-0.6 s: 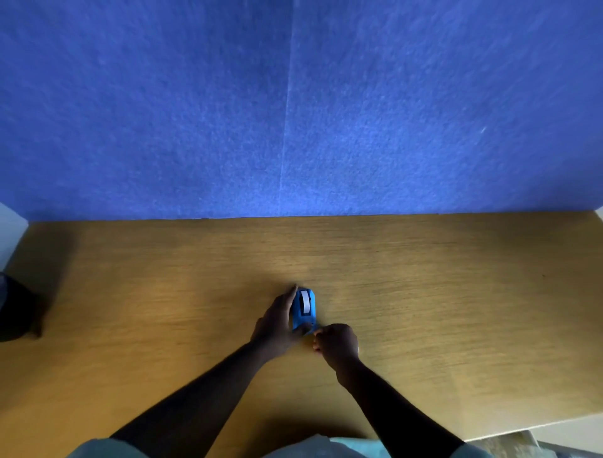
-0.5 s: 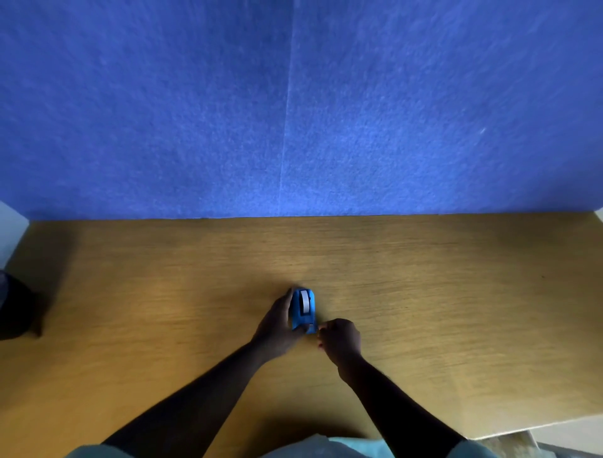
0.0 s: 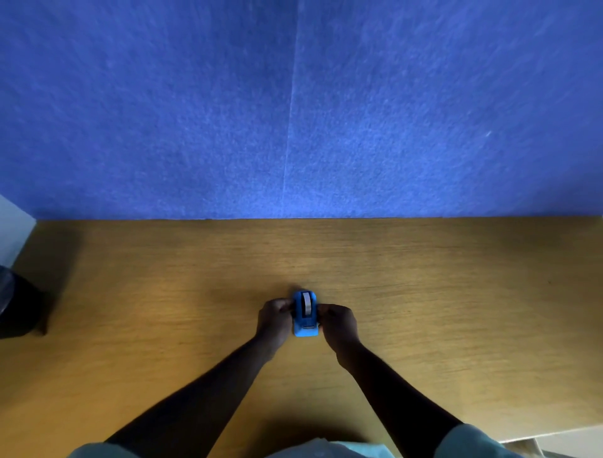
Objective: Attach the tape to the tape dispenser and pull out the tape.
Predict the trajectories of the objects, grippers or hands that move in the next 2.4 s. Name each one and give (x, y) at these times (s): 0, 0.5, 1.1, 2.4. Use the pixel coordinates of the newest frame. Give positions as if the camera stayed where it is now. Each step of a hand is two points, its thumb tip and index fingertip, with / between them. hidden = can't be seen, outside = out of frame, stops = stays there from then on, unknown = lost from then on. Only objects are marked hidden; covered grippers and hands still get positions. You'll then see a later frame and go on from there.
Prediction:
blue tape dispenser with tape: (305, 314) (303, 279) (301, 270) (303, 280)
left hand: (289, 312)/(297, 303) (293, 275)/(302, 272) (288, 266)/(297, 262) (294, 304)/(279, 264)
right hand: (324, 315)/(313, 324) (320, 286)/(307, 286) (319, 277)/(308, 279) (303, 308)/(321, 262)

